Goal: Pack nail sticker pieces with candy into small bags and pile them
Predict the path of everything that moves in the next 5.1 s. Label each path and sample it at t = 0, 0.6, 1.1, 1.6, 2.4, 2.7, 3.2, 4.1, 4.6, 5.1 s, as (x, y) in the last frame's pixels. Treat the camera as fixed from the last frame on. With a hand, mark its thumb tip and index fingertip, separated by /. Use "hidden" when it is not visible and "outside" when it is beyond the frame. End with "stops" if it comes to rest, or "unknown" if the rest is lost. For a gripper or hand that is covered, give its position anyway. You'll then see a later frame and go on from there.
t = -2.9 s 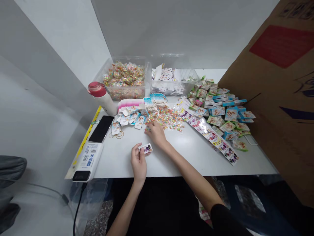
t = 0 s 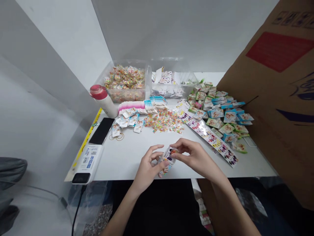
nail sticker strip: (207, 134) (207, 134) (207, 134) (207, 134) (207, 134) (207, 134) (207, 134) (205, 132) (209, 134) (175, 147)
small blue and white bag: (164, 165) (166, 167) (169, 166) (167, 169) (166, 174) (167, 178) (172, 177) hidden hidden hidden
left hand: (169, 161)/(164, 147) (168, 162)/(161, 153) (168, 167)/(167, 163) (169, 165)/(167, 161) (168, 166)/(164, 162) (167, 168)/(166, 169) (173, 165)/(170, 166) (167, 158)/(166, 151) (168, 158)/(169, 153) (176, 156)/(177, 155)
right hand: (172, 153)/(171, 148) (170, 159)/(169, 159) (172, 159)/(171, 162) (171, 161)/(166, 160) (172, 168)/(163, 166) (175, 176)/(163, 167) (175, 171)/(169, 168) (203, 133)/(205, 130) (214, 127)/(212, 125) (182, 148)/(180, 135)

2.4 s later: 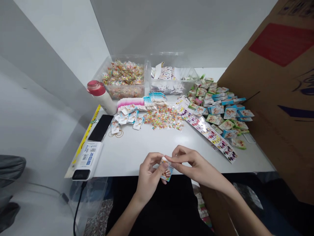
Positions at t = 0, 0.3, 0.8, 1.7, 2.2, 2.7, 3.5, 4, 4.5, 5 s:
nail sticker strip: (205, 131) (205, 131) (205, 131) (205, 128) (209, 130) (174, 143) (169, 177) (161, 164) (165, 143) (166, 138)
small blue and white bag: (166, 170) (166, 174) (171, 173) hidden hidden hidden hidden hidden hidden hidden
left hand: (167, 163)/(164, 159) (167, 164)/(165, 165) (173, 161)/(170, 162) (167, 154)/(166, 147) (168, 154)/(169, 149) (176, 152)/(176, 151) (153, 147)/(166, 146) (157, 147)/(161, 143) (159, 150)/(166, 146) (163, 149)/(163, 145)
right hand: (171, 164)/(163, 163) (174, 172)/(163, 164) (174, 167)/(169, 164) (203, 129)/(205, 126) (215, 123)/(212, 122) (181, 145)/(179, 132) (171, 149)/(166, 150) (173, 159)/(160, 147) (171, 151)/(169, 147) (169, 147)/(167, 142)

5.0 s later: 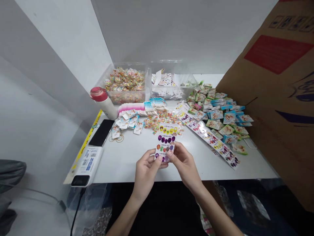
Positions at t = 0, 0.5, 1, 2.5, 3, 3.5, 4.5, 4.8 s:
nail sticker strip: (166, 144) (165, 171) (165, 155) (155, 154) (160, 156) (164, 160) (162, 135) (164, 140)
small blue and white bag: (138, 128) (138, 128) (138, 128) (138, 128) (138, 128) (138, 128) (142, 127) (152, 141)
small wrapped candy: hidden hidden hidden (165, 130) (164, 154) hidden hidden hidden
left hand: (163, 155)/(163, 151) (156, 153)/(159, 151) (166, 162)/(164, 157) (154, 152)/(154, 151) (160, 155)/(161, 152) (161, 155)/(165, 149) (144, 130)/(143, 126) (152, 142)/(151, 137)
right hand: (169, 153)/(167, 147) (172, 169)/(164, 160) (167, 157)/(169, 140) (166, 129)/(168, 129) (165, 158)/(162, 153) (165, 161)/(163, 160) (162, 138)/(162, 138) (165, 143)/(164, 142)

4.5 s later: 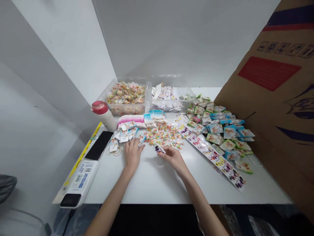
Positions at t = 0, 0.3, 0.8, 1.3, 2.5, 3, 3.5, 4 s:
nail sticker strip: (160, 150) (162, 156) (167, 166) (169, 173) hidden hidden hidden hidden
small blue and white bag: (140, 141) (149, 157) (155, 168) (158, 180) (156, 185) (159, 191) (162, 188) (159, 190)
left hand: (142, 144)/(141, 139) (149, 157)/(149, 152) (158, 169)/(152, 162) (160, 177)/(162, 174) (162, 181)/(160, 171) (161, 184)/(161, 180) (163, 187)/(164, 186) (163, 185)/(159, 180)
right hand: (160, 154)/(160, 153) (162, 160)/(161, 158) (167, 168)/(165, 167) (170, 173)/(169, 171) (168, 182)/(164, 176) (168, 183)/(161, 177) (164, 178)/(165, 176) (161, 181)/(162, 179)

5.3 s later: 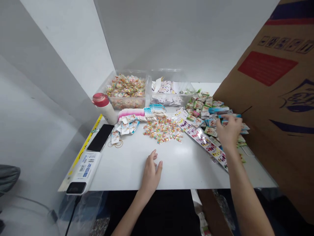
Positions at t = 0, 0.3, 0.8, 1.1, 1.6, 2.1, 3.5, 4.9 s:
nail sticker strip: (206, 142) (200, 138) (187, 143) (164, 161) (156, 197) (161, 188) (164, 162) (155, 160)
left hand: (159, 162)/(156, 151) (159, 163)/(156, 152) (176, 171)/(177, 161) (163, 167)/(164, 170) (156, 162)/(157, 160) (157, 160)/(157, 155) (156, 164)/(162, 159) (154, 157)/(151, 152)
right hand: (217, 120)/(214, 119) (201, 140)/(202, 139) (192, 146)/(189, 135) (172, 166)/(168, 153) (164, 163)/(160, 162) (168, 172)/(159, 159) (167, 166)/(169, 160) (162, 137)/(161, 136)

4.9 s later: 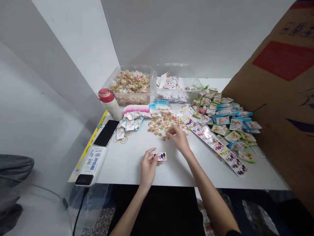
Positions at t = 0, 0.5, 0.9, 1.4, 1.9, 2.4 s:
nail sticker strip: (160, 157) (164, 158) (167, 161) (165, 166) (176, 153) (175, 160)
small blue and white bag: (121, 133) (121, 133) (120, 132) (140, 150) (172, 168) (164, 171)
small wrapped candy: (167, 136) (167, 157) hidden hidden hidden hidden
left hand: (159, 154)/(156, 149) (162, 157)/(162, 156) (128, 135)/(113, 125) (134, 148)/(137, 148) (168, 171)/(170, 159) (165, 168)/(169, 159)
right hand: (166, 134)/(166, 133) (166, 158)/(164, 156) (169, 160)/(169, 159) (169, 165)/(168, 163) (177, 152)/(172, 155) (179, 157)/(177, 154)

